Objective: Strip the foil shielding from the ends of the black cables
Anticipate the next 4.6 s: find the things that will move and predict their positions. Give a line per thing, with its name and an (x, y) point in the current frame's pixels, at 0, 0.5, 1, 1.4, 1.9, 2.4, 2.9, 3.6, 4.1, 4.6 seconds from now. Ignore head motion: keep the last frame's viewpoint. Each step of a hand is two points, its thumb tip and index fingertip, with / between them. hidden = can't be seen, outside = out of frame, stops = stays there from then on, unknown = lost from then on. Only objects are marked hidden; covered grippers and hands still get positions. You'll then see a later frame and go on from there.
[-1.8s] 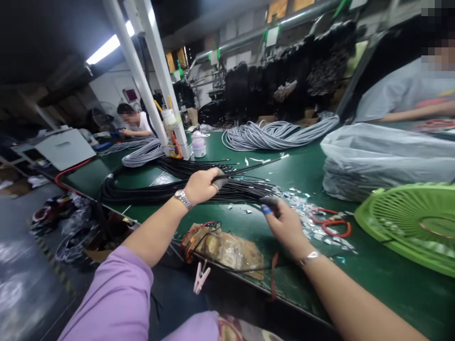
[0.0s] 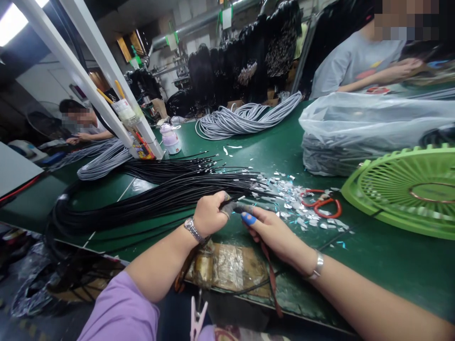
left hand: (230, 206)/(230, 207) (227, 210)/(231, 206) (226, 211)/(232, 206) (234, 207)/(233, 209) (240, 205)/(233, 213) (241, 209)/(235, 216) (245, 218)/(239, 221) (244, 216)/(237, 214) (240, 211)/(234, 215) (242, 212)/(234, 213)
right hand: (238, 212)/(243, 222) (241, 208)/(247, 222) (241, 208)/(249, 222) (241, 210)/(248, 223) (240, 214)/(241, 224) (248, 210)/(245, 209) (243, 206)/(252, 216) (245, 206)/(249, 213) (241, 211)/(245, 213) (250, 199)/(249, 205)

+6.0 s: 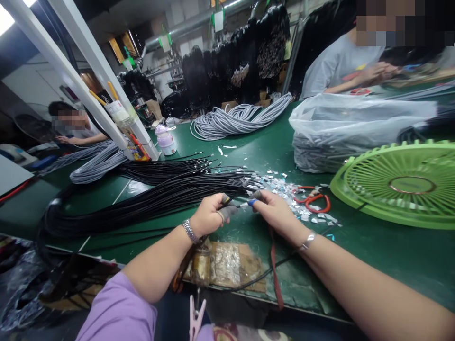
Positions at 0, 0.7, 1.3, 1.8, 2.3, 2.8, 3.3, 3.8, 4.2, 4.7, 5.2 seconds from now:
black cable with foil-wrapped ends: (229, 200) (228, 200) (229, 202) (229, 202) (233, 209) (230, 203) (231, 213) (230, 204) (230, 208) (230, 217) (230, 203)
left hand: (241, 207)/(231, 211) (240, 206)/(229, 209) (242, 211)/(231, 212) (241, 213)/(230, 212) (238, 219)/(236, 219) (240, 209)/(230, 214) (237, 219)/(232, 220) (241, 209)/(230, 214) (242, 215)/(234, 220) (243, 234)/(232, 231) (233, 213)/(227, 214)
right hand: (248, 201)/(253, 209) (238, 206)/(239, 203) (237, 210)/(242, 208) (240, 214)/(241, 203) (238, 211)/(248, 217) (241, 205)/(244, 206) (240, 210)/(247, 219) (239, 212)/(238, 209) (240, 218)/(242, 220) (239, 215)/(245, 216) (243, 205)/(243, 200)

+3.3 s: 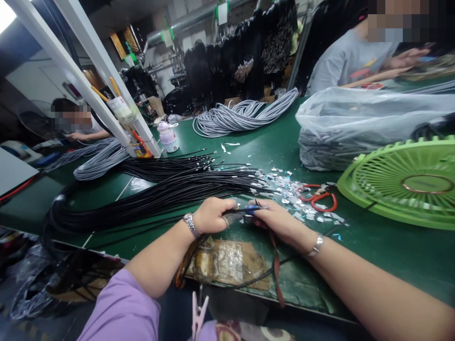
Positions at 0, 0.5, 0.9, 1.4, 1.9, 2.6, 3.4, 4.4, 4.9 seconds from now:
black cable with foil-wrapped ends: (233, 210) (233, 201) (233, 206) (233, 214) (233, 200) (234, 208) (230, 200) stops
left hand: (240, 216)/(235, 217) (244, 207)/(233, 212) (245, 213)/(237, 218) (246, 232)/(235, 229) (236, 211)/(230, 212) (235, 215)/(233, 216) (234, 205)/(227, 209) (243, 205)/(232, 209) (243, 205)/(232, 208)
right hand: (243, 208)/(250, 216) (242, 210)/(241, 207) (243, 216)/(245, 218) (242, 213)/(248, 214) (246, 203)/(246, 197) (245, 207)/(242, 198) (246, 213)/(242, 209) (241, 208)/(245, 215) (238, 206)/(243, 208)

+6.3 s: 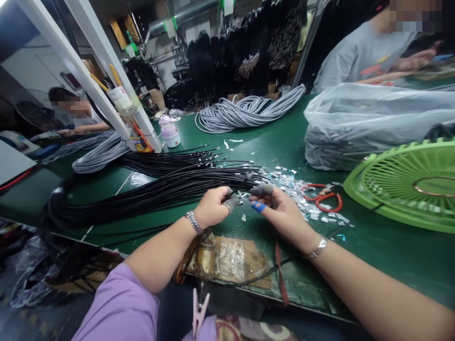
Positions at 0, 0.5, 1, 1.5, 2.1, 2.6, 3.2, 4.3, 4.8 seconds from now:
black cable with foil-wrapped ends: (233, 195) (236, 201) (238, 204) (236, 198) (234, 198) (236, 204) (235, 213) (186, 214) outside
left hand: (243, 201)/(232, 205) (241, 207)/(235, 211) (246, 213)/(241, 216) (244, 208)/(240, 209) (245, 200)/(235, 206) (247, 218)/(237, 220) (245, 229)/(236, 226) (208, 226)/(204, 220) outside
right hand: (249, 201)/(252, 193) (253, 204)/(250, 202) (251, 197)/(253, 195) (252, 203)/(250, 196) (253, 209)/(245, 195) (248, 217)/(247, 223) (245, 215)/(254, 224) (244, 207)/(248, 215) (247, 228)/(245, 226)

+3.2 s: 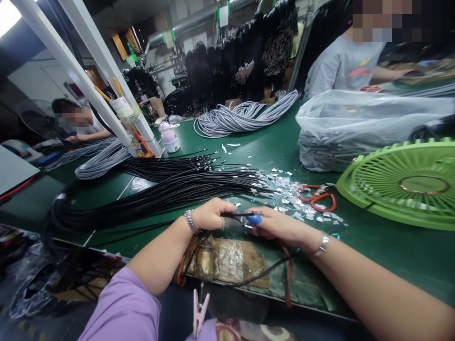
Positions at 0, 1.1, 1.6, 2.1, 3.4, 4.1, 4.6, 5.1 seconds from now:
black cable with foil-wrapped ends: (233, 215) (185, 215) outside outside (183, 328) (186, 335) outside outside
left hand: (243, 230)/(235, 227) (205, 226)/(203, 221) outside outside outside/(196, 329) outside outside outside
right hand: (242, 217)/(251, 225) (243, 209)/(246, 217) (243, 228)/(242, 227) outside (200, 295)/(208, 308) (209, 292)/(213, 308) outside (222, 331)/(234, 332)

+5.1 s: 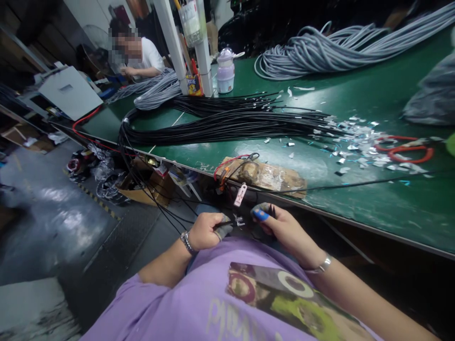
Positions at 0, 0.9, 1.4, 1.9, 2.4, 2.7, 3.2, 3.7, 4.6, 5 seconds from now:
black cable with foil-wrapped ends: (226, 224) (236, 232) (230, 214) (223, 211) (228, 216) (228, 217) (229, 214) (223, 212) (223, 220) (226, 223)
left hand: (231, 227)/(228, 231) (235, 234)/(237, 237) (235, 214)/(230, 220) (230, 214)/(226, 216) (225, 220)/(226, 216) (225, 220)/(227, 215) (224, 218)/(227, 214) (233, 215)/(222, 222) (233, 224)/(225, 227) (236, 232)/(232, 235)
right hand: (252, 209)/(257, 217) (248, 230)/(248, 227) (248, 205)/(252, 219) (244, 220)/(236, 218) (238, 221)/(236, 229) (237, 220)/(233, 226) (238, 218)/(235, 226) (232, 220)/(227, 228) (237, 219)/(239, 225) (231, 223)/(235, 231)

